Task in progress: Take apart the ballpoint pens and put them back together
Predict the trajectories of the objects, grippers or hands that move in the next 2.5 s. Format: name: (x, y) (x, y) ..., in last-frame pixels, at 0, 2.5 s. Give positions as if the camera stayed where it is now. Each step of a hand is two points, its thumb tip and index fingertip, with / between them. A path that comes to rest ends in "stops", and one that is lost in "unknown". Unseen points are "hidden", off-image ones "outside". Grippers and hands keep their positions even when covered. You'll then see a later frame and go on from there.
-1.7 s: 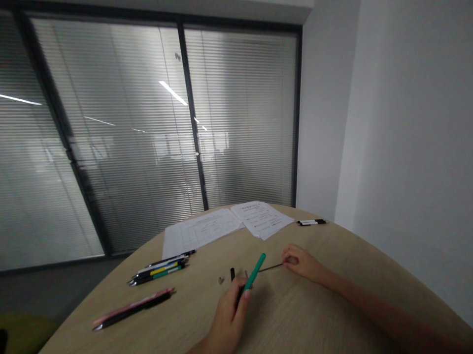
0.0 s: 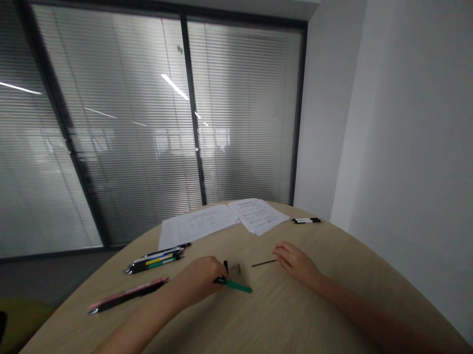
green pen barrel: (234, 284) (221, 277)
left hand: (219, 282)/(222, 290) (200, 272)/(202, 280)
right hand: (280, 257)/(271, 255) (277, 285)/(276, 281)

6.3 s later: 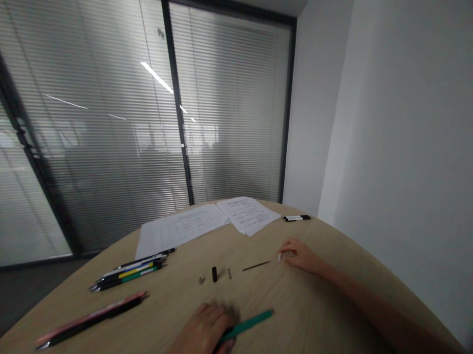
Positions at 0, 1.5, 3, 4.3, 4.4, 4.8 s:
green pen barrel: (248, 324) (235, 296) (240, 299) (222, 300) (220, 297) (219, 291)
thin ink refill: (256, 265) (256, 265) (256, 265) (264, 268) (264, 257) (268, 270)
left hand: (232, 340)/(237, 335) (220, 311)/(224, 310) (221, 321)/(227, 315) (213, 309)/(218, 301) (213, 306)/(216, 299) (212, 302)/(215, 296)
right hand: (283, 258)/(279, 254) (271, 275)/(264, 277) (267, 283)/(259, 288) (278, 263)/(276, 268) (279, 257)/(276, 262) (292, 260)/(289, 269)

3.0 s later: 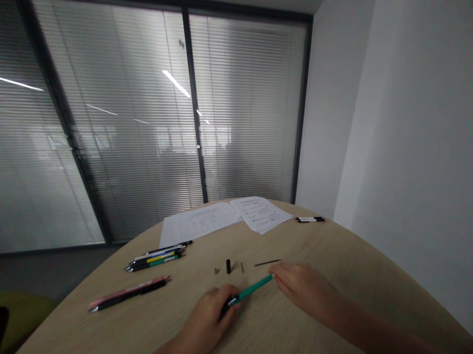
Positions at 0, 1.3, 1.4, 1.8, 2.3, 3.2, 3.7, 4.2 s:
green pen barrel: (251, 289) (235, 287) (234, 284) (233, 279) (237, 278) (229, 269) (229, 269) (232, 274)
thin ink refill: (268, 263) (275, 264) (275, 254) (279, 263) (278, 261) (239, 244) hidden hidden
left hand: (234, 306)/(240, 302) (227, 294)/(232, 288) (227, 291)/(230, 286) (227, 288)/(229, 283) (227, 289)/(230, 285) (226, 289)/(231, 290) (225, 286)/(228, 289) (227, 292)/(232, 288)
right hand: (278, 276)/(270, 281) (289, 260)/(287, 265) (290, 254)/(287, 258) (302, 254)/(299, 263) (297, 254)/(296, 264) (279, 272)/(268, 263) (245, 265)/(241, 264) unknown

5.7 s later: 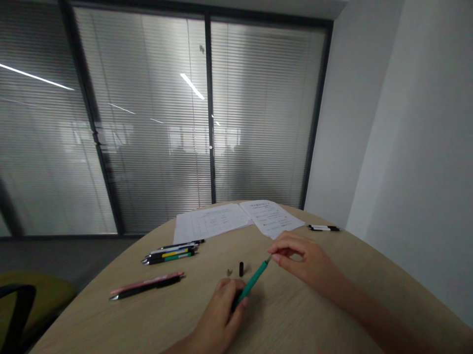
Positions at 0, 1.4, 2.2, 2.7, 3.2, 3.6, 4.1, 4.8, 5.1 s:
green pen barrel: (253, 281) (236, 264) (246, 273) (244, 278) (242, 286) (218, 268) (227, 269) (242, 283) (245, 286)
black pen grip sleeve: (241, 268) hidden (256, 241) (250, 253) (243, 269) (215, 251) (228, 252) (249, 266) (252, 270)
silver pen tip cone: (229, 272) (229, 272) (229, 272) (229, 272) (229, 272) hidden hidden (262, 247) (260, 250)
left hand: (244, 299)/(248, 299) (238, 283)/(241, 288) (242, 293)/(245, 295) (241, 293)/(246, 294) (241, 296)/(245, 301) (222, 276)/(229, 286) (230, 279)/(236, 285) (243, 293)/(246, 298) (244, 298)/(248, 300)
right hand: (275, 255)/(269, 257) (243, 271)/(234, 266) (258, 243)/(254, 231) (254, 259)/(247, 247) (243, 276)/(238, 251) (230, 274)/(222, 268) (231, 265)/(228, 261) (265, 250)/(254, 235) (263, 252)/(251, 237)

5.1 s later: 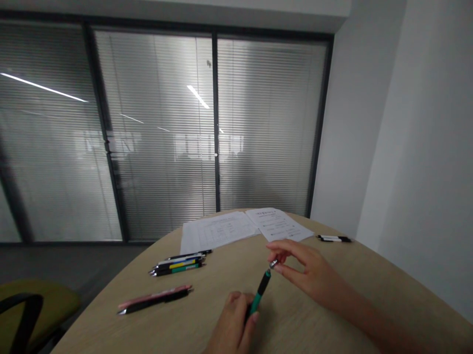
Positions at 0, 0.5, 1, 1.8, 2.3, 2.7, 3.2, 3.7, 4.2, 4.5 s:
green pen barrel: (256, 301) (259, 301) (261, 304) (265, 307) (260, 299) (263, 303) stops
black pen grip sleeve: (264, 283) (267, 285) (271, 288) (280, 294) (272, 283) (277, 289) (278, 291) (280, 293) (280, 290) (278, 289)
silver pen tip cone: (273, 264) (276, 269) (278, 275) (289, 285) (279, 272) (285, 281) (289, 279) (292, 283) (290, 280) (288, 278)
right hand: (277, 265)/(264, 250) (278, 273)/(264, 266) (281, 276)/(264, 271) (279, 269)/(269, 270) (289, 279)/(275, 273) (283, 276)/(291, 291) (291, 284)/(283, 286) (297, 288)/(284, 283) (288, 273)/(291, 284) (294, 279)/(285, 283)

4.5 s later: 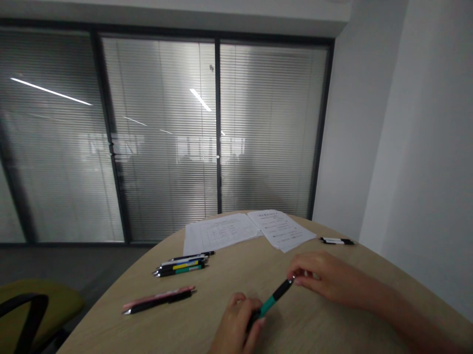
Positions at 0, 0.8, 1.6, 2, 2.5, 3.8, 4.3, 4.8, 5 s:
green pen barrel: (268, 305) (266, 303) (265, 296) (272, 306) (275, 329) (314, 247) stops
black pen grip sleeve: (282, 290) (280, 288) (277, 280) (289, 298) hidden (315, 264) stops
silver pen tip cone: (292, 279) (291, 276) (287, 269) hidden hidden (316, 278) stops
left hand: (260, 319)/(265, 316) (260, 317)/(264, 314) (259, 310)/(262, 310) (268, 312)/(269, 316) (280, 339)/(281, 328) (265, 306)/(262, 321) unknown
right hand: (297, 280)/(288, 284) (296, 279)/(288, 283) (288, 272)/(282, 275) (295, 301)/(287, 303) (287, 338)/(261, 317) (319, 208)/(313, 228) (310, 215)/(316, 230) (318, 209)/(319, 230) (312, 213)/(317, 230)

